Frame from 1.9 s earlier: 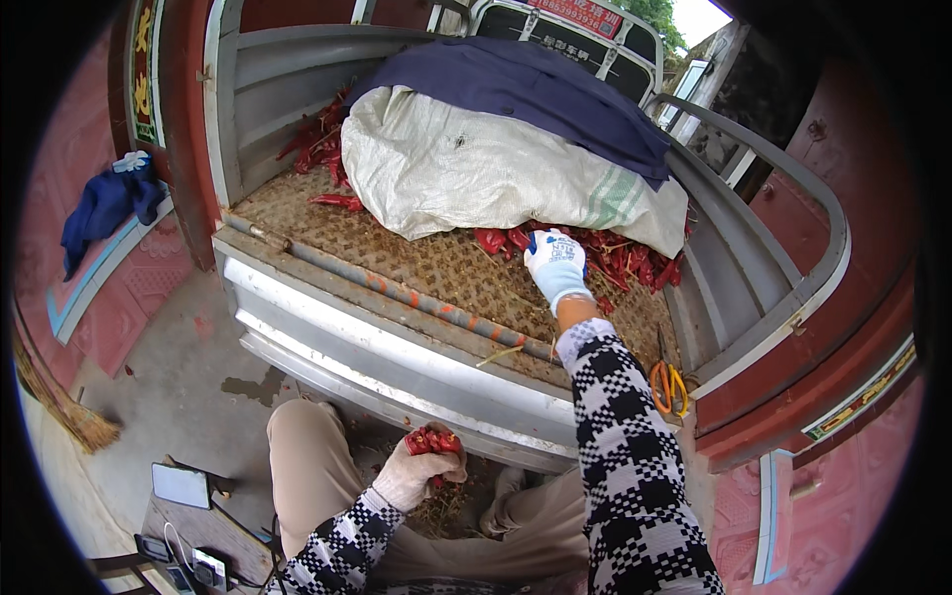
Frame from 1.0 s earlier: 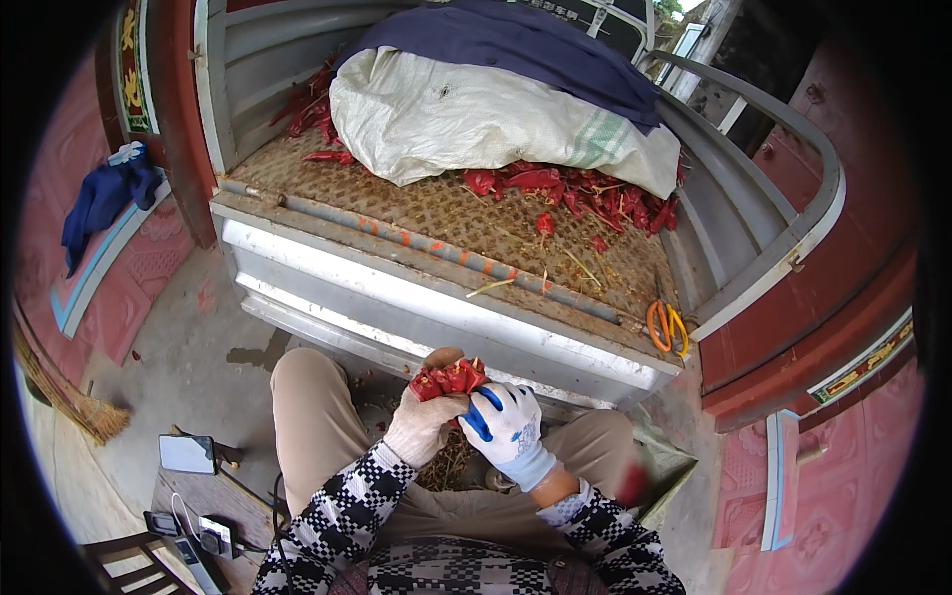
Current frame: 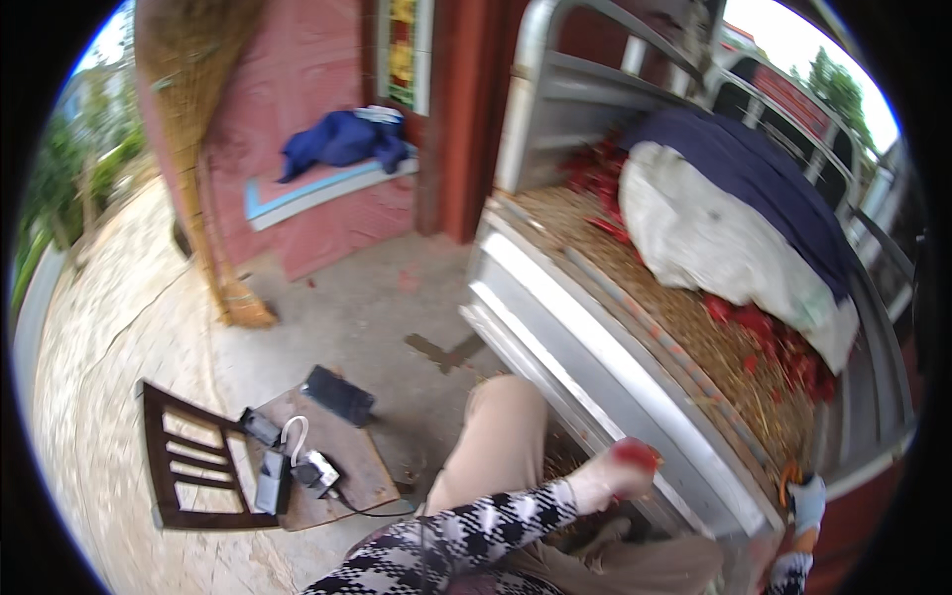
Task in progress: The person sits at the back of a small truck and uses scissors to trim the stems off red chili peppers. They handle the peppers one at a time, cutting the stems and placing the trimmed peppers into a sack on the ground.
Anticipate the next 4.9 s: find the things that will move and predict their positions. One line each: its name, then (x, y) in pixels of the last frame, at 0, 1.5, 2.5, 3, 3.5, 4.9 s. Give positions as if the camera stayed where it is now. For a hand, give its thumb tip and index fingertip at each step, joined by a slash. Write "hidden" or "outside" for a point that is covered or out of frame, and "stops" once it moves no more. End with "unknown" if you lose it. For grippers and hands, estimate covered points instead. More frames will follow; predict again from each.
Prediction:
orange and yellow handled scissors: (793, 476) (654, 519) (624, 515) (635, 509) (640, 493) (788, 458)
bunch of red chili peppers: (635, 455) (617, 452) (634, 439) (628, 429) (636, 417) (634, 451)
left hand: (643, 478)/(655, 468) (616, 475)/(635, 468) (633, 460)/(643, 459) (628, 454)/(630, 455) (641, 439)/(642, 444) (629, 477)/(648, 465)
right hand: (788, 433)/(796, 428) (636, 557)/(672, 527) (610, 537)/(591, 531) (633, 522)/(603, 526) (643, 512)/(617, 518) (785, 468)/(797, 473)

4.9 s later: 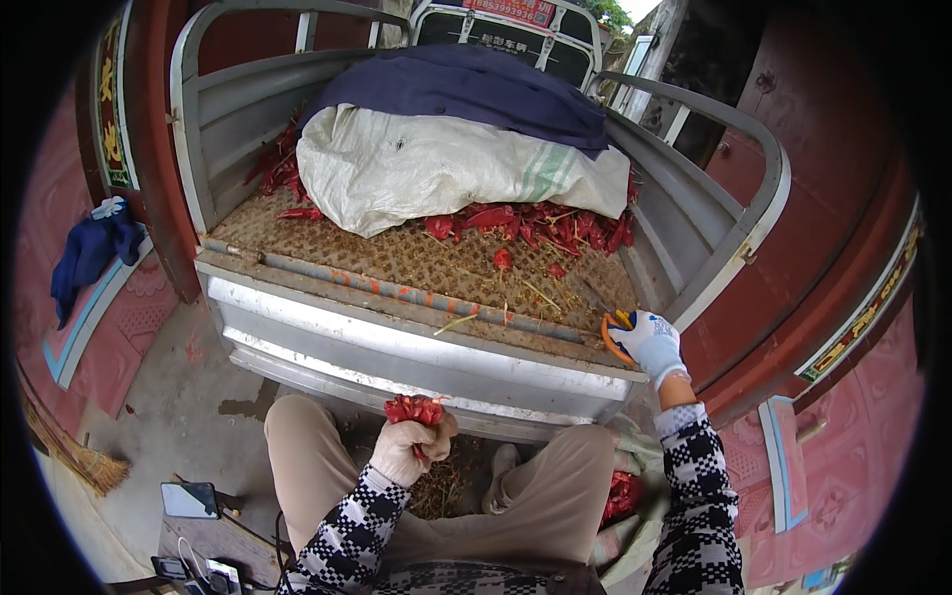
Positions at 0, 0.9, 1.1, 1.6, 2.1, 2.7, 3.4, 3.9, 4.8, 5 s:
bunch of red chili peppers: (415, 411) (413, 415) (413, 414) (410, 405) (406, 403) (407, 405) (399, 405) (385, 401) (398, 401) (394, 402)
small red chili pepper: (556, 271) (563, 265) (550, 264) (431, 395) (426, 405) (428, 413) hidden hidden hidden hidden
short round red chili pepper: (503, 259) (503, 259) (503, 259) (503, 259) (503, 259) (503, 259) (503, 259) (490, 273) (421, 404) (416, 404)
left hand: (425, 437)/(440, 415) (435, 441)/(445, 421) (434, 434)/(443, 413) (441, 418)/(430, 397) (429, 420)/(425, 402) (427, 431)/(431, 413) (419, 427)/(428, 411) (408, 418)/(412, 404) (413, 415)/(417, 411) (411, 420)/(412, 419)
right hand: (613, 332)/(633, 329) (560, 255)/(562, 254) (558, 257)/(549, 259) (448, 389)/(443, 368) (449, 407)/(443, 373) (445, 405)/(438, 395) (507, 292)/(522, 284) (499, 265)/(498, 278) (447, 399)/(433, 375) (433, 423)/(421, 389)

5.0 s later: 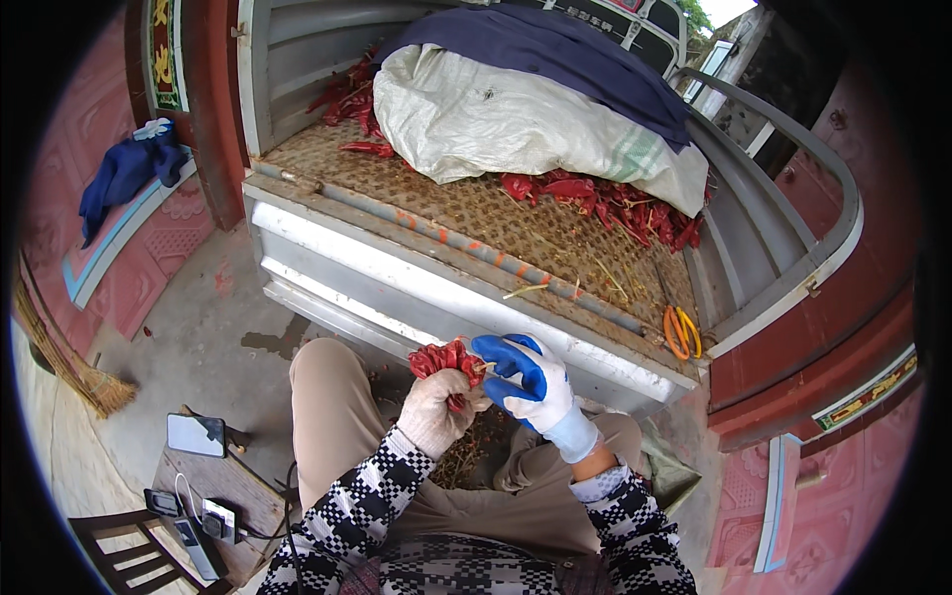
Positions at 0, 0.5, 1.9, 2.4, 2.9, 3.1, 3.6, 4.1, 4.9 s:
bunch of red chili peppers: (445, 361) (448, 371) (565, 426) (638, 486) hidden hidden hidden hidden hidden
plump red chili pepper: (516, 186) (516, 186) (516, 186) (516, 186) (516, 186) (515, 189) (556, 215) (504, 381) (489, 397)
tapered red chili pepper: hidden hidden hidden hidden (569, 187) (558, 204) (534, 240) stops
left hand: (461, 384)/(462, 383) (468, 397)/(470, 387) (533, 474)/(544, 386) (498, 409)/(511, 372) (466, 391)/(474, 353) (456, 383)/(464, 350) (482, 397)/(471, 350) (503, 412)/(496, 350) (489, 416)/(497, 396)
right hand: (486, 392)/(481, 353) (489, 368)/(478, 371) (574, 427)/(593, 400) (704, 455)/(702, 451) (567, 232)/(579, 217) (515, 197)/(540, 187) (565, 230)/(577, 218) (495, 398)/(506, 384) (656, 333)/(670, 320)

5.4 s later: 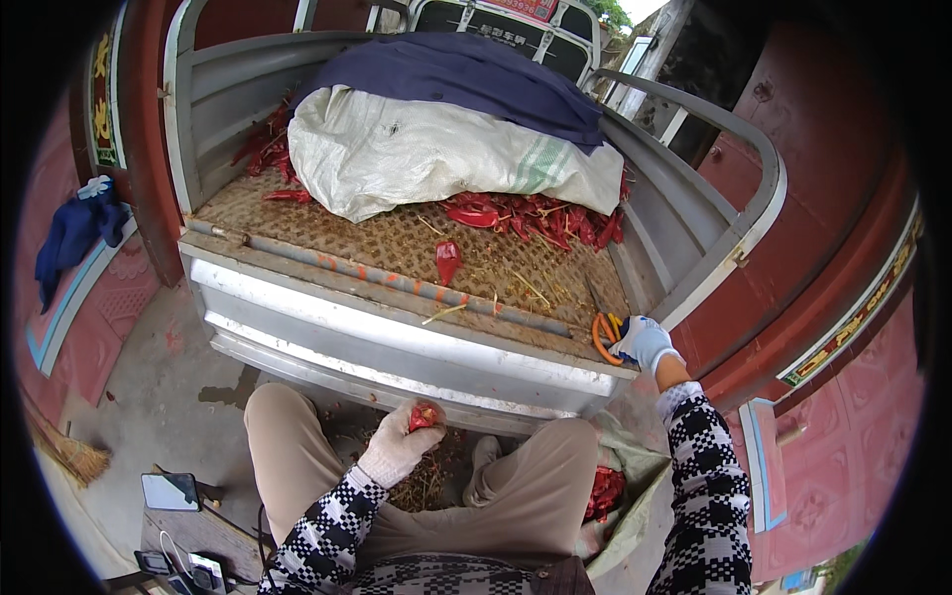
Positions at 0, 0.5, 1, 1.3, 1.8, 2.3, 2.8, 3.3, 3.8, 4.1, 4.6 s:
orange and yellow handled scissors: (605, 327) (548, 390) (486, 444) (469, 457) (463, 464) (431, 466) (472, 454) (490, 439) (474, 431) (474, 453) (472, 456)
plump red chili pepper: (424, 416) (420, 411) (412, 409) (404, 411) (400, 410) (383, 400) (393, 400) (401, 403) (404, 415) stops
left hand: (439, 432)/(439, 422) (433, 423)/(435, 413) (422, 420)/(422, 403) (412, 418)/(417, 404) (415, 421)/(423, 413) (405, 417)/(417, 409) (405, 415)/(419, 386) (396, 410)/(413, 410) (397, 418)/(414, 414) stops
right hand: (613, 352)/(627, 339) (551, 413)/(557, 391) (496, 474)/(509, 437) (472, 485)/(489, 450) (461, 491)/(460, 486) (446, 482)/(426, 511) (474, 470)/(462, 473) (485, 461)/(501, 432) (476, 461)/(492, 423) (475, 472)/(477, 470) (470, 477)/(480, 455)

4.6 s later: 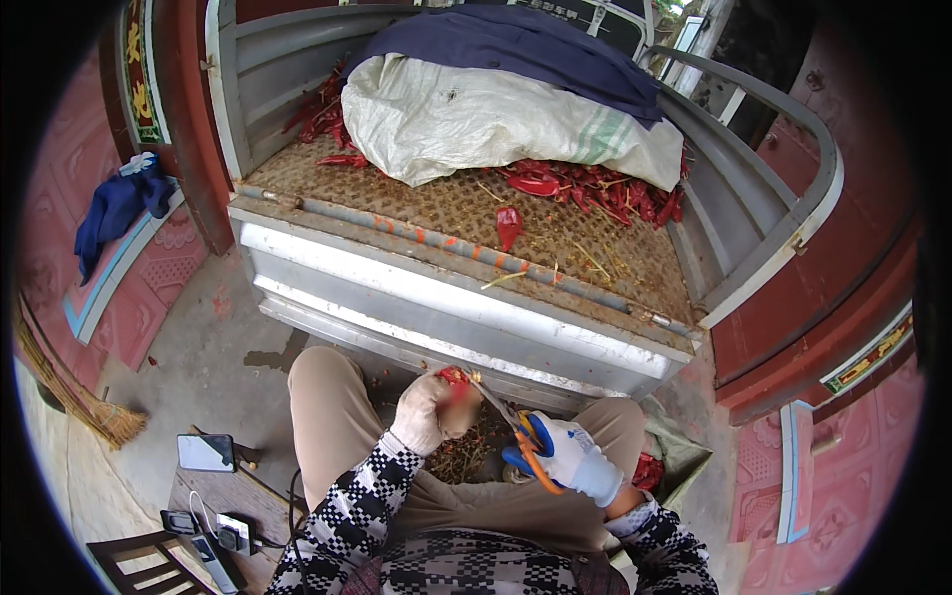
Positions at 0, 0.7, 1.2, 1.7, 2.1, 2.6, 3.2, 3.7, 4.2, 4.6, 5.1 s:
orange and yellow handled scissors: (519, 430) (535, 426) (540, 423) (496, 442) (527, 426) (510, 405) (551, 399) (651, 286) (621, 271) stops
plump red chili pepper: (452, 381) (456, 381) (457, 380) (444, 373) (443, 371) (451, 382) (460, 385) (464, 376) (460, 375) (443, 365) (440, 361)
tapered red chili pepper: (507, 226) (507, 226) (507, 226) (507, 226) (507, 226) (507, 226) (507, 226) (507, 226) (507, 226) (518, 232) (471, 356)
left hand: (440, 383)/(462, 385) (455, 387)/(471, 387) (453, 387)/(467, 385) (441, 379)/(457, 381) (440, 376)/(456, 369) (446, 383)/(461, 372) (456, 387)/(474, 385) (475, 400)/(491, 372) (469, 392)/(481, 381) (457, 381)/(467, 370) (457, 375)/(463, 340)
right hand: (516, 451)/(528, 429) (540, 459)/(560, 423) (548, 453)/(567, 418) (500, 462)/(495, 480) (516, 450)/(539, 421) (517, 434)/(537, 395) (556, 415)/(573, 392) (651, 286)/(668, 286) (510, 223)/(540, 197) (520, 249)/(525, 215) (485, 378)/(491, 339)

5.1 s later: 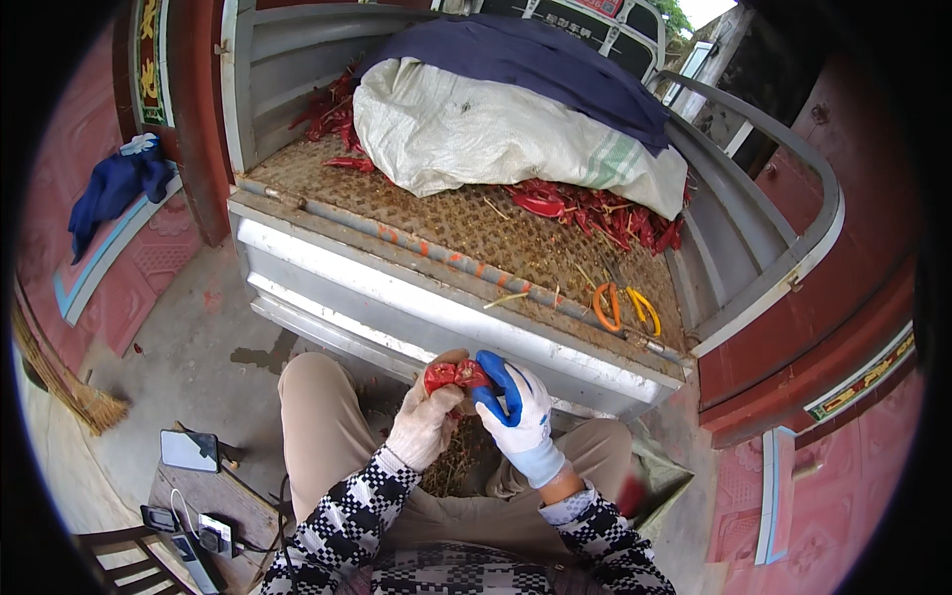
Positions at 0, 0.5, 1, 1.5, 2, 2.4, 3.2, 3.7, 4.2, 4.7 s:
orange and yellow handled scissors: (620, 299) (620, 299) (615, 294) (632, 324) (643, 339) (547, 483) (545, 493) (520, 480) (490, 472) (501, 462)
plump red chili pepper: (440, 376) (435, 378) (450, 377) (441, 380) (451, 385) (455, 390) (462, 404) (449, 391) (440, 385) (430, 389)
tapered red chili pepper: (472, 373) (456, 381) (470, 388) (461, 392) (469, 399) (470, 406) (473, 416) (461, 402) (454, 396) (450, 405)
left hand: (457, 392)/(463, 357) (466, 399)/(467, 364) (475, 405)/(481, 379) (464, 410)/(479, 386) (465, 416)/(479, 391) (462, 420)/(479, 402) (460, 429)/(480, 412) (451, 418)/(468, 404) (448, 412)/(464, 401) (442, 408)/(453, 398)
right hand: (484, 396)/(493, 358) (466, 430)/(474, 387) (618, 303)/(648, 281) (646, 350)/(657, 322) (645, 362)/(650, 353) (567, 503)/(533, 504) (580, 489)/(539, 538) (545, 476)/(509, 518) (531, 476)/(478, 499) (498, 490)/(502, 478)

